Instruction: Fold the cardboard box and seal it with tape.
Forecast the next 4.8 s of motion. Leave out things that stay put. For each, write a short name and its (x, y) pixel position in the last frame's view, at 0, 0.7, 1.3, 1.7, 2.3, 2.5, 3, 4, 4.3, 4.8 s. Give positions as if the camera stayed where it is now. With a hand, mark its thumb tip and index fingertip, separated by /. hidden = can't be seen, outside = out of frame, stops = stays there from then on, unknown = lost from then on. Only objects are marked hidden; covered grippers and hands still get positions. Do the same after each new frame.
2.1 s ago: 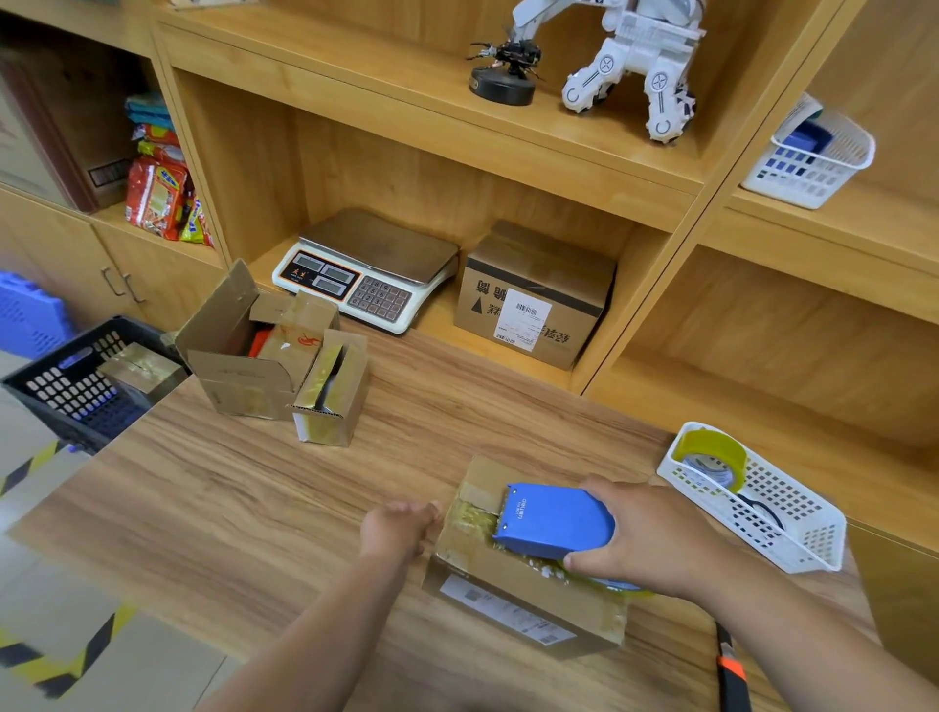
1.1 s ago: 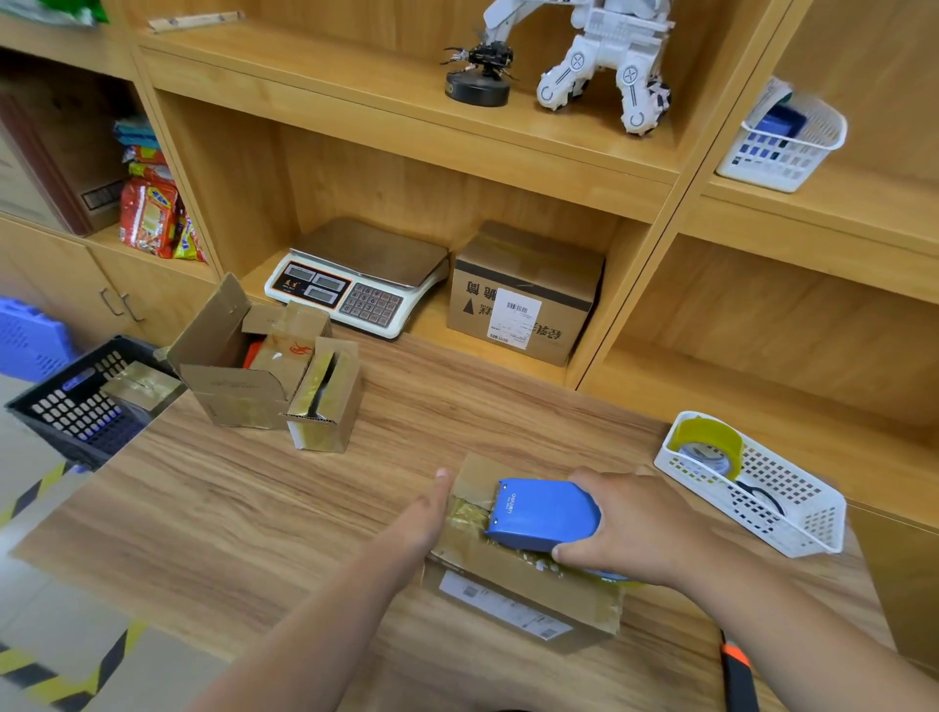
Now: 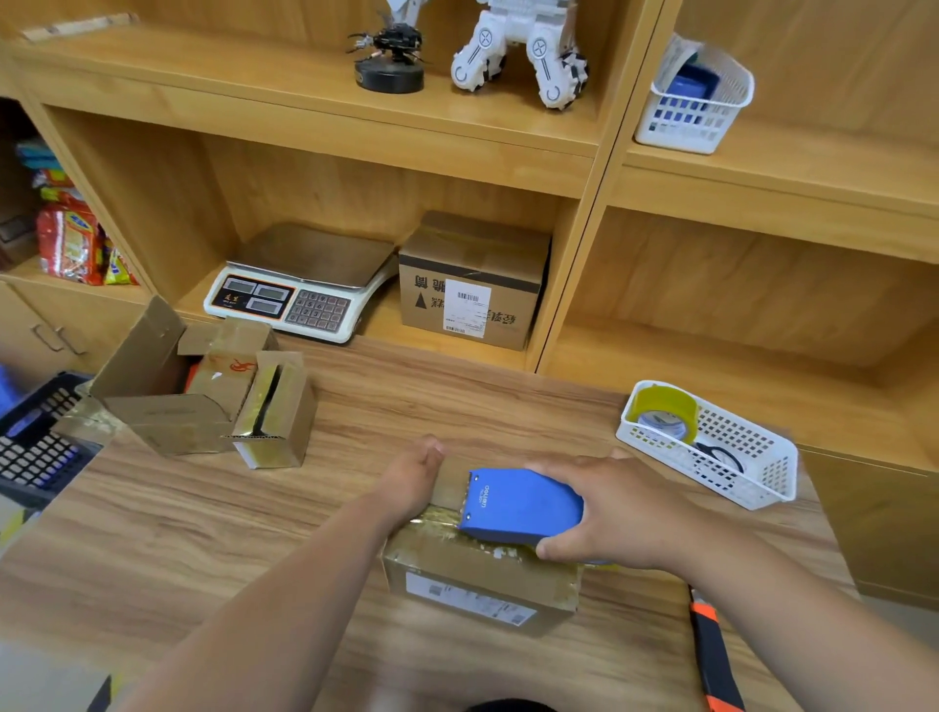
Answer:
small taped cardboard box with white labels: (481, 558) (487, 544) (488, 541) (498, 546) (462, 521) (455, 515) (515, 537) (398, 546) (400, 542) (407, 520)
blue tape dispenser: (525, 509) (696, 552) (669, 562) (653, 565) (652, 565) (651, 559) (616, 496) (384, 471) (396, 468) (516, 457)
left hand: (436, 446)/(439, 468) (441, 442)/(448, 466) (441, 440)/(448, 468) (477, 461)/(453, 435) (570, 622)/(604, 502) (565, 611)/(594, 496) (529, 565)/(530, 421) (365, 533)/(339, 416) (365, 530)/(345, 416) (368, 528)/(359, 426)
right hand: (529, 546)/(511, 455) (715, 603)/(681, 520) (671, 600)/(644, 517) (654, 602)/(635, 527) (656, 603)/(638, 531) (656, 601)/(638, 525) (632, 549)/(605, 457) (381, 494)/(351, 412) (403, 493)/(361, 415) (535, 485)/(485, 414)

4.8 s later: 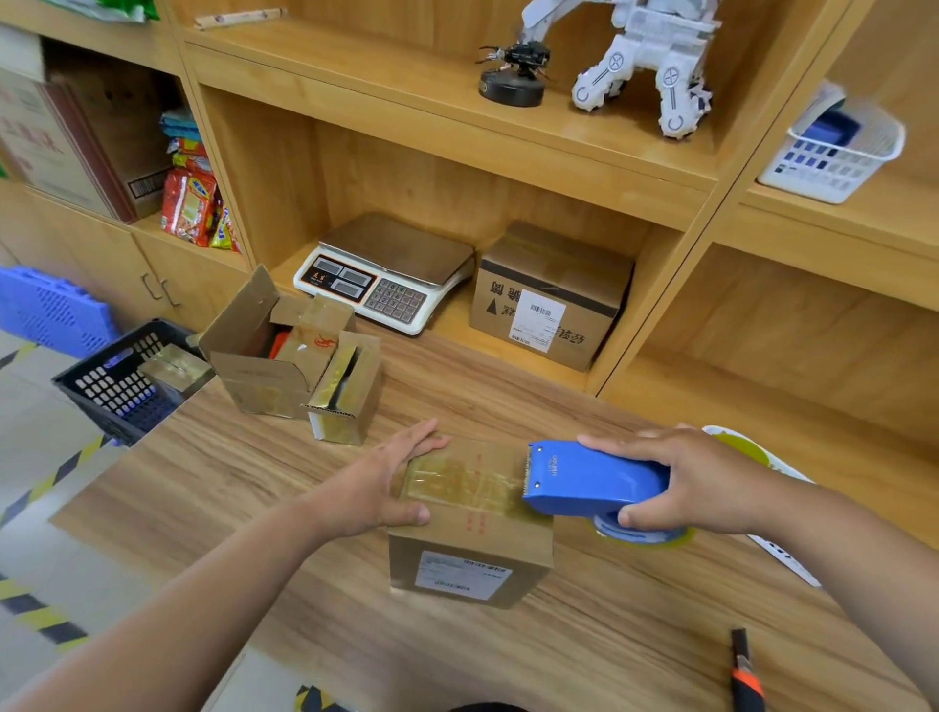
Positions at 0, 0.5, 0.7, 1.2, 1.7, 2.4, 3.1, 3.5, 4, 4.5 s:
small taped cardboard box with white labels: (469, 523) (477, 521) (477, 522) (494, 551) (502, 570) (499, 563) (459, 559) (462, 550) (473, 543) (474, 540)
blue tape dispenser: (599, 484) (661, 501) (652, 511) (628, 527) (653, 545) (543, 504) (455, 488) (525, 497) (673, 536) (677, 553)
left hand: (433, 522)/(436, 422) (438, 522)/(449, 424) (439, 524)/(451, 426) (530, 574)/(542, 444) (576, 594)/(605, 470) (490, 556)/(501, 412) (416, 532)/(417, 423) (417, 530)/(425, 427) (417, 534)/(431, 434) (417, 533)/(431, 435)
right hand: (616, 516)/(572, 436) (681, 539)/(633, 464) (668, 544)/(628, 468) (631, 555)/(608, 481) (652, 577)/(642, 488) (544, 538)/(529, 449) (454, 509)/(440, 432) (528, 523)/(501, 448) (688, 577)/(649, 484) (694, 597)/(661, 500)

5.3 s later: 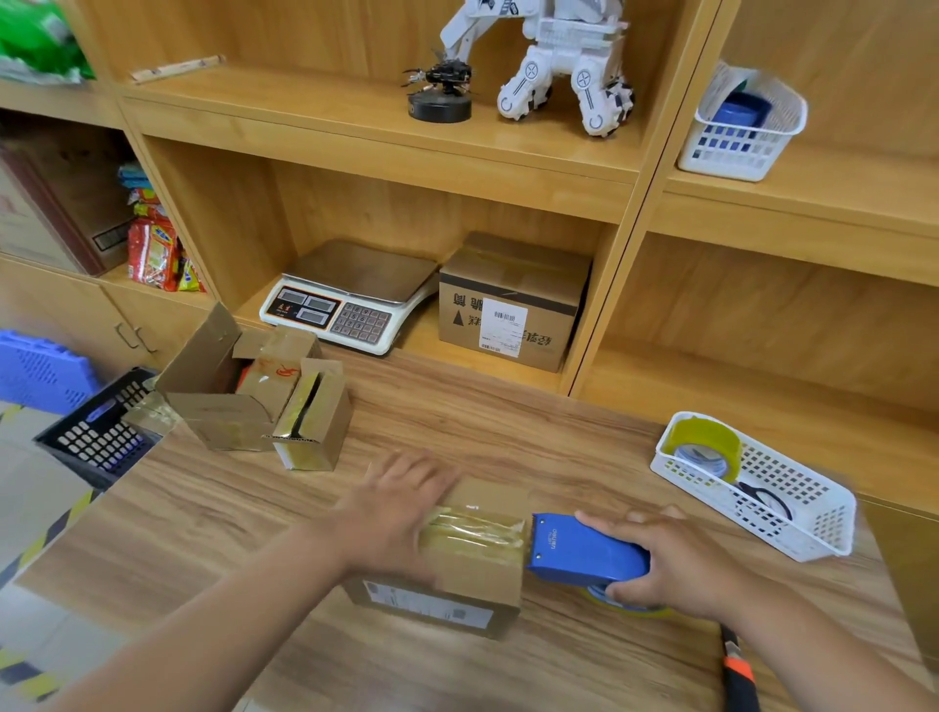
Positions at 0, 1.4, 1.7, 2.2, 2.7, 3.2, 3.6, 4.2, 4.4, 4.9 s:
small taped cardboard box with white labels: (452, 561) (451, 574) (416, 575) (392, 576) (396, 574) (400, 555) (408, 552) (415, 553) (430, 580) (397, 535)
blue tape dispenser: (591, 556) (512, 518) (427, 506) (364, 497) (392, 502) (500, 516) (583, 533) (602, 560) (599, 562) (631, 556)
left hand: (449, 582)/(467, 455) (443, 590)/(462, 430) (397, 561)/(392, 419) (343, 550)/(352, 446) (342, 548)/(355, 452) (346, 550)/(362, 452) (344, 551)/(363, 453) (377, 529)/(374, 447) (484, 503)/(468, 447) (524, 497)/(523, 515)
right hand: (596, 587)/(574, 512) (527, 555)/(497, 464) (441, 536)/(418, 447) (368, 518)/(353, 434) (403, 526)/(380, 437) (516, 547)/(475, 463) (599, 564)/(555, 483) (614, 593)/(576, 511) (609, 592)/(576, 511) (646, 596)/(607, 508)

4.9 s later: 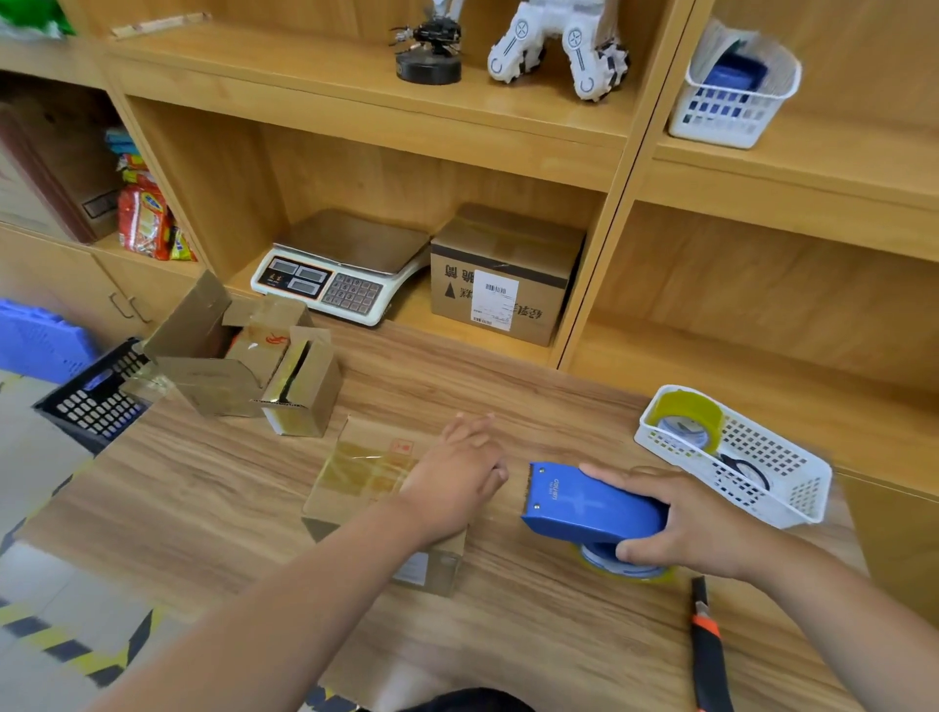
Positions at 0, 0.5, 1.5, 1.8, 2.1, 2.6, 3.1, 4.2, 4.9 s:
small taped cardboard box with white labels: (376, 492) (373, 492) (377, 492) (380, 495) (382, 498) (374, 490) (387, 511) (399, 514) (397, 506)
blue tape dispenser: (597, 511) (600, 516) (587, 536) (593, 529) (583, 517) (603, 527) stops
left hand: (501, 458)/(499, 475) (506, 463)/(501, 464) (496, 466)/(495, 461) (498, 473)/(496, 492) (491, 476)/(495, 490) (480, 464)/(498, 454) (463, 462)/(462, 417) (435, 493)/(425, 414) (367, 446)/(396, 418)
right hand: (611, 549)/(577, 466) (615, 558)/(573, 473) (568, 556)/(583, 510) (616, 543)/(592, 492) (577, 542)/(568, 511) (494, 493)/(497, 518) (477, 494)/(477, 529) (442, 466)/(460, 429) (422, 468)/(448, 435)

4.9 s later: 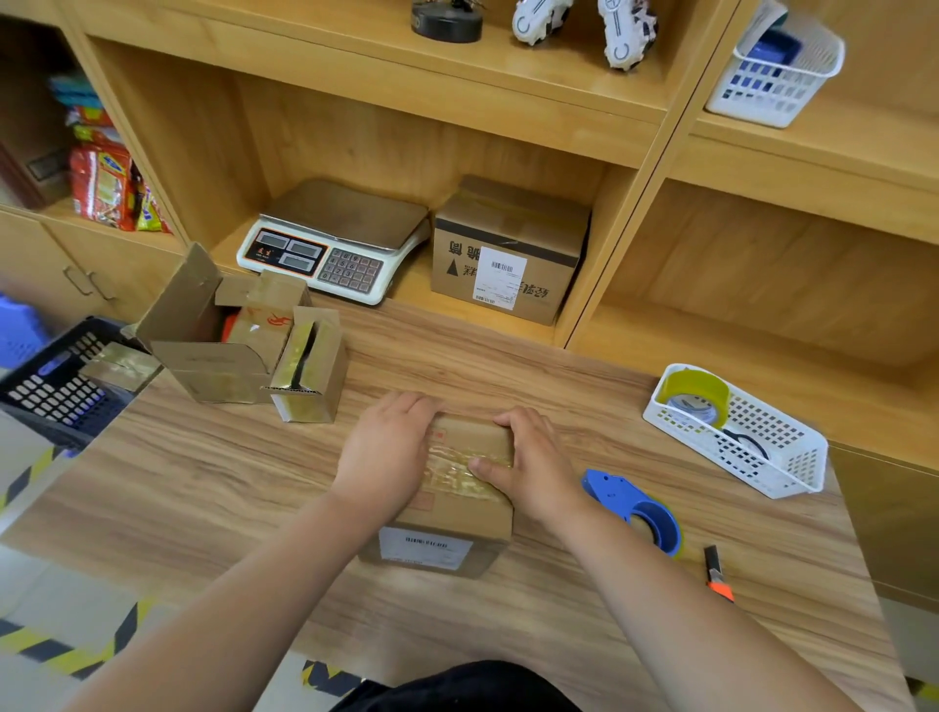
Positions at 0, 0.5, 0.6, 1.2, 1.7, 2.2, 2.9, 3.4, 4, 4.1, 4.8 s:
left hand: (411, 436)/(438, 406) (440, 461)/(371, 400) (434, 458)/(369, 399) (401, 424)/(411, 392) (424, 406)/(416, 389) (428, 450)/(421, 406) (446, 449)/(421, 418) (412, 411)/(419, 426) (402, 407)/(421, 424) (402, 409)/(421, 424) (391, 413)/(411, 422)
right hand: (468, 457)/(489, 422) (433, 467)/(458, 406) (432, 460)/(457, 409) (448, 442)/(476, 427) (430, 506)/(455, 391) (420, 446)/(456, 418) (442, 424)/(442, 417) (422, 436)/(435, 419) (426, 412)/(441, 423) (427, 441)/(439, 425) (461, 407)/(481, 390)

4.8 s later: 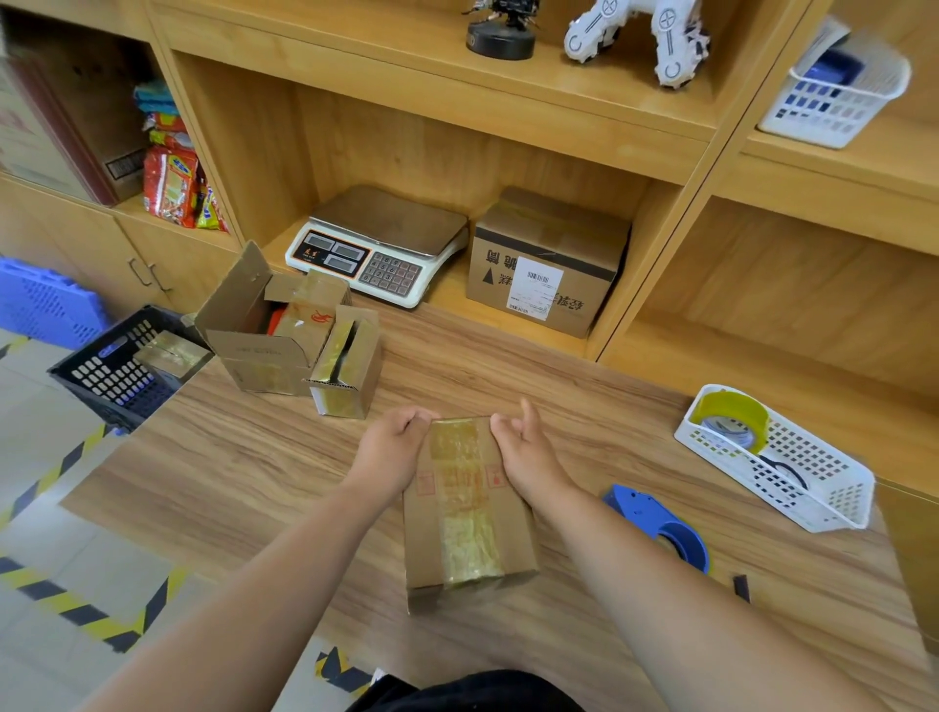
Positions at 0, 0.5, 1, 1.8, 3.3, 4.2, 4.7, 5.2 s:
small taped cardboard box with white labels: (468, 509) (482, 485) (475, 457) (463, 446) (485, 449) (487, 457) stops
left hand: (425, 412)/(444, 422) (438, 377)/(444, 381) (473, 497)/(435, 420) (460, 495)/(445, 406) (465, 417)/(432, 375) (468, 416)/(433, 382) (459, 414)/(407, 379) (440, 409)/(403, 378)
right hand: (492, 411)/(512, 396) (536, 394)/(528, 386) (465, 491)/(519, 423) (459, 462)/(501, 364) (539, 409)/(565, 427) (522, 414)/(566, 389) (539, 424)/(562, 426) (543, 424)/(563, 427)

